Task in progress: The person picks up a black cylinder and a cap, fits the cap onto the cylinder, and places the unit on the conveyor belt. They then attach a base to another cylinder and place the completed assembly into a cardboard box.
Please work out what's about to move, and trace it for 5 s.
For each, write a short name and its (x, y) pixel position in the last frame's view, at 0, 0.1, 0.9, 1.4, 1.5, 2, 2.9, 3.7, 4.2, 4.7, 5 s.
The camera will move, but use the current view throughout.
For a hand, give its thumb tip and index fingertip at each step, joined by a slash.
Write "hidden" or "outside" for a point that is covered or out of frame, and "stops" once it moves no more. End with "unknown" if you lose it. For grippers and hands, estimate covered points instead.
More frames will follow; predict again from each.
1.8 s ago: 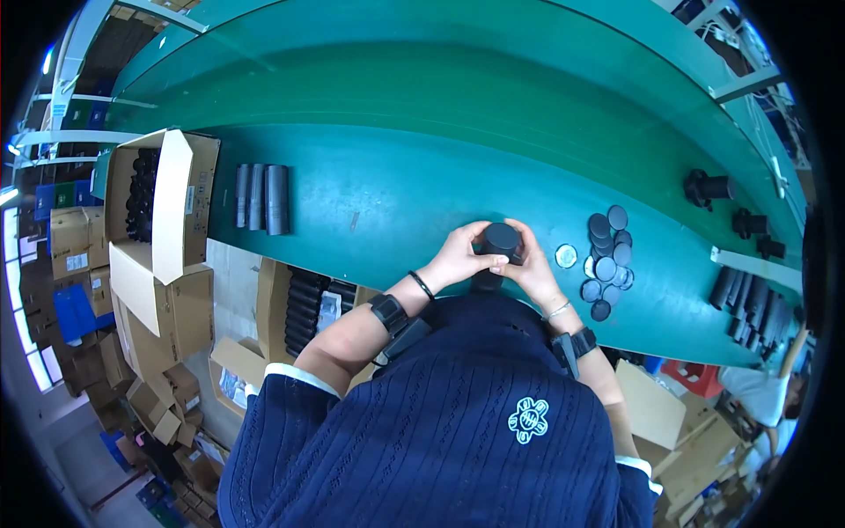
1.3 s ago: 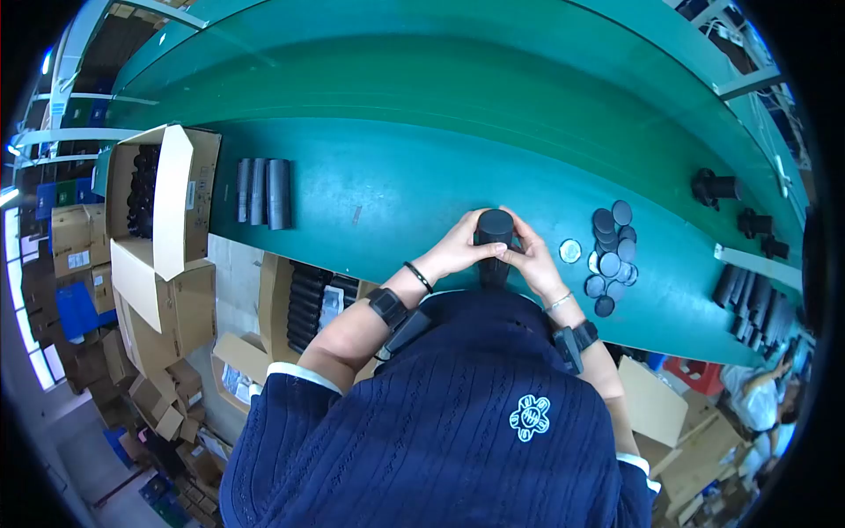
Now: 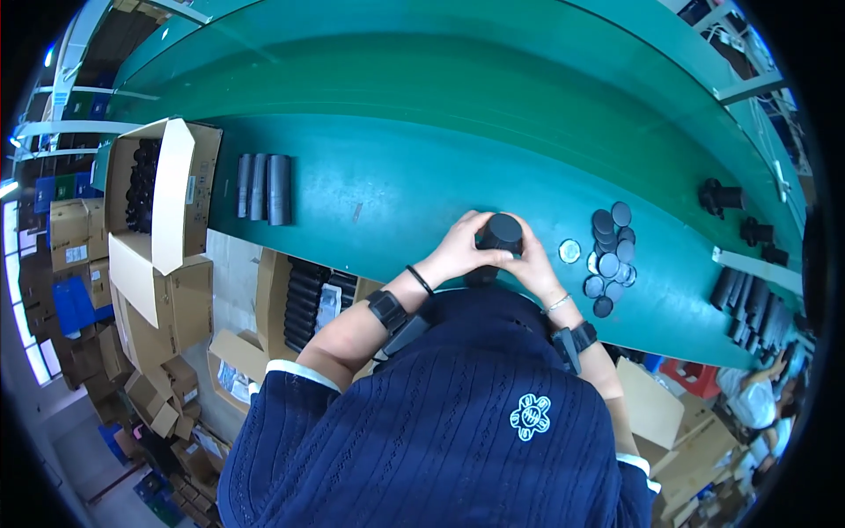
black cylinder with cap: (494, 246) (495, 245) (495, 247) (490, 241) (491, 242) (492, 239) (491, 244) (488, 246) (495, 235) (462, 230) (494, 242)
right hand: (491, 261)/(504, 210) (491, 261)/(500, 213) (494, 262)/(504, 214) (490, 255)/(500, 208) (489, 255)/(500, 208) (491, 249)/(500, 211) (490, 253)/(500, 216) (484, 256)/(493, 220) (501, 258)/(501, 219) (501, 243)/(502, 226) (502, 251)/(503, 205)

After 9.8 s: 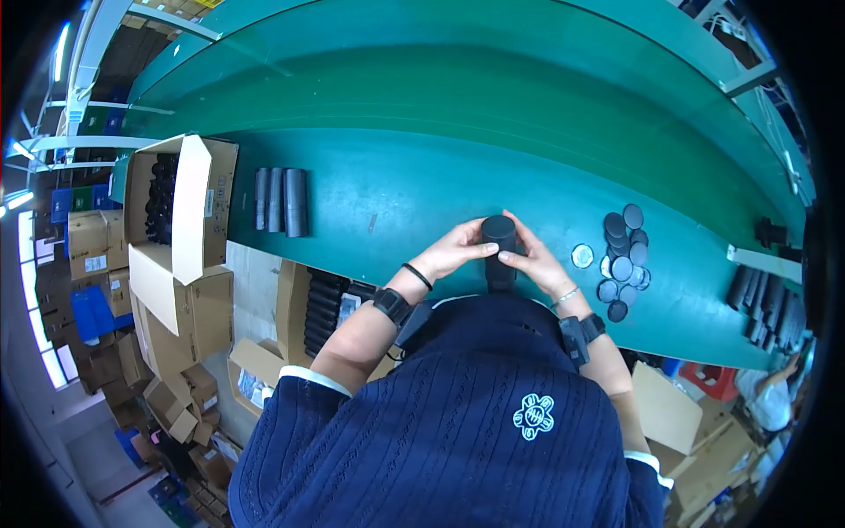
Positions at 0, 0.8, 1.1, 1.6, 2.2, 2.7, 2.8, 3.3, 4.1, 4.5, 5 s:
black cylinder with cap: (499, 249) (494, 241) (512, 251) (530, 265) (548, 249) (527, 255) (526, 254) (537, 252) (537, 264) (550, 280) (559, 326)
left hand: (499, 247)/(505, 228) (506, 212)/(499, 205) (524, 245)/(530, 215) (530, 279)/(542, 235) (546, 270)/(555, 233) (533, 266)/(535, 224) (536, 265)/(534, 224) (541, 273)/(543, 232) (550, 269)/(557, 236) (562, 295)/(572, 260) (580, 323)/(591, 302)
right hand: (498, 261)/(504, 213) (527, 263)/(536, 239) (548, 278)/(553, 258) (534, 267)/(545, 239) (565, 261)/(566, 238) (520, 271)/(539, 218) (520, 270)/(539, 218) (528, 281)/(550, 226) (548, 346)/(554, 335) (566, 321)/(577, 303) (548, 428)/(555, 422)

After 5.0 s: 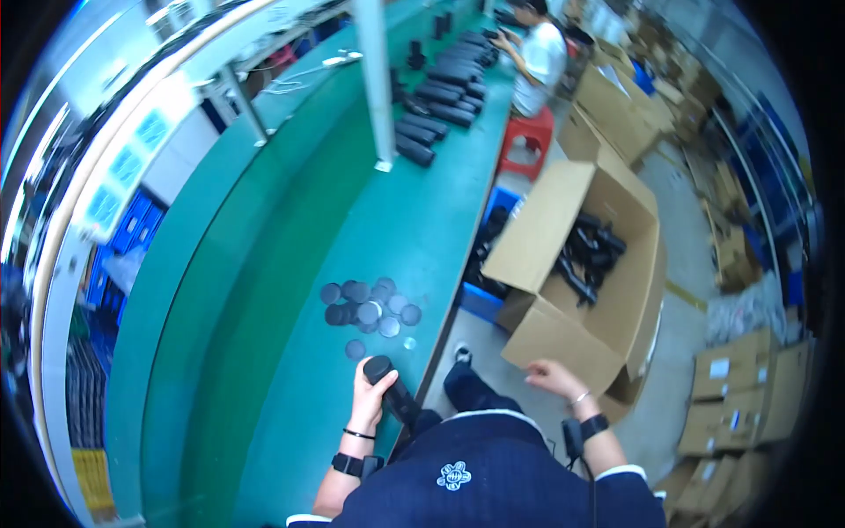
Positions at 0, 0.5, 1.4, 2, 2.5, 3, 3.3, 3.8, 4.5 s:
black cylinder with cap: (395, 392) (464, 356) (486, 356) (435, 370) (333, 452) (340, 423) (370, 382) (379, 355) (381, 351)
black tube assembly with flanged base: (570, 273) (570, 273) (558, 265) (545, 184) (289, 217) (295, 209) stops
black cylinder tube: hidden (414, 105) (414, 105) (414, 105) (414, 105) (414, 105) (414, 105) (412, 102) (437, 119)
left hand: (393, 374)/(380, 359) (478, 351)/(459, 331) (498, 364)/(472, 349) (452, 373)/(432, 352) (345, 438)/(319, 435) (355, 411)/(331, 407) (386, 371)/(359, 369) (402, 346)/(371, 350) (403, 342)/(371, 342)
right hand: (527, 379)/(527, 369) (610, 307)/(611, 301) (556, 278)/(554, 278) (553, 213)/(554, 200) (306, 241)/(302, 231) (327, 238)/(332, 235) (435, 128)/(440, 129) (417, 118)/(427, 115) (450, 111)/(454, 95)

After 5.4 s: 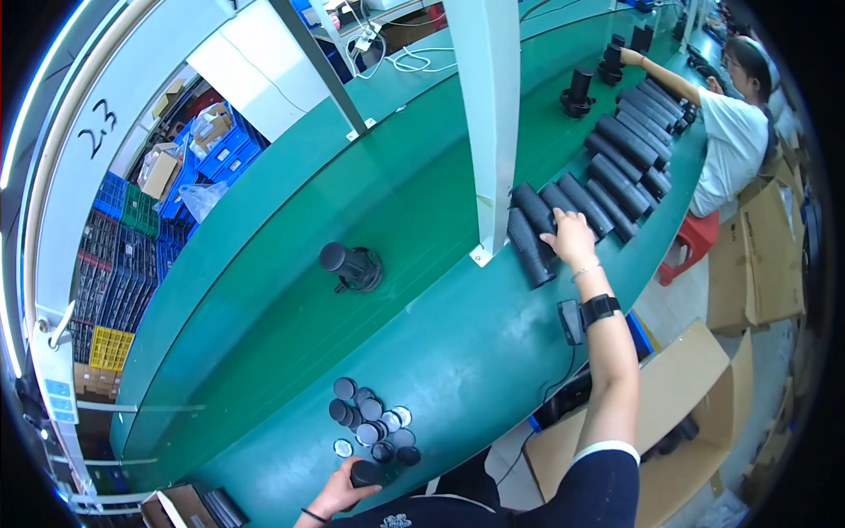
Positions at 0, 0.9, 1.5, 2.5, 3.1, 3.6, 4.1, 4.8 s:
black cylinder with cap: (362, 478) (331, 495) (388, 515) outside (488, 502) (482, 501) (508, 465) (517, 468)
large open cardboard box of black assemblies: (654, 422) (654, 422) (654, 422) (625, 479) (622, 470) (622, 452) (630, 455) (639, 469)
left hand: (382, 490)/(363, 462) (350, 504)/(338, 476) (398, 523)/(406, 499) outside (490, 527)/(521, 512) (482, 524)/(507, 512) (507, 489)/(526, 482) (519, 495)/(533, 489)
right hand: (553, 234)/(559, 212) (535, 329)/(547, 299) outside/(636, 524) outside/(569, 527) outside (645, 507)/(647, 510) outside outside

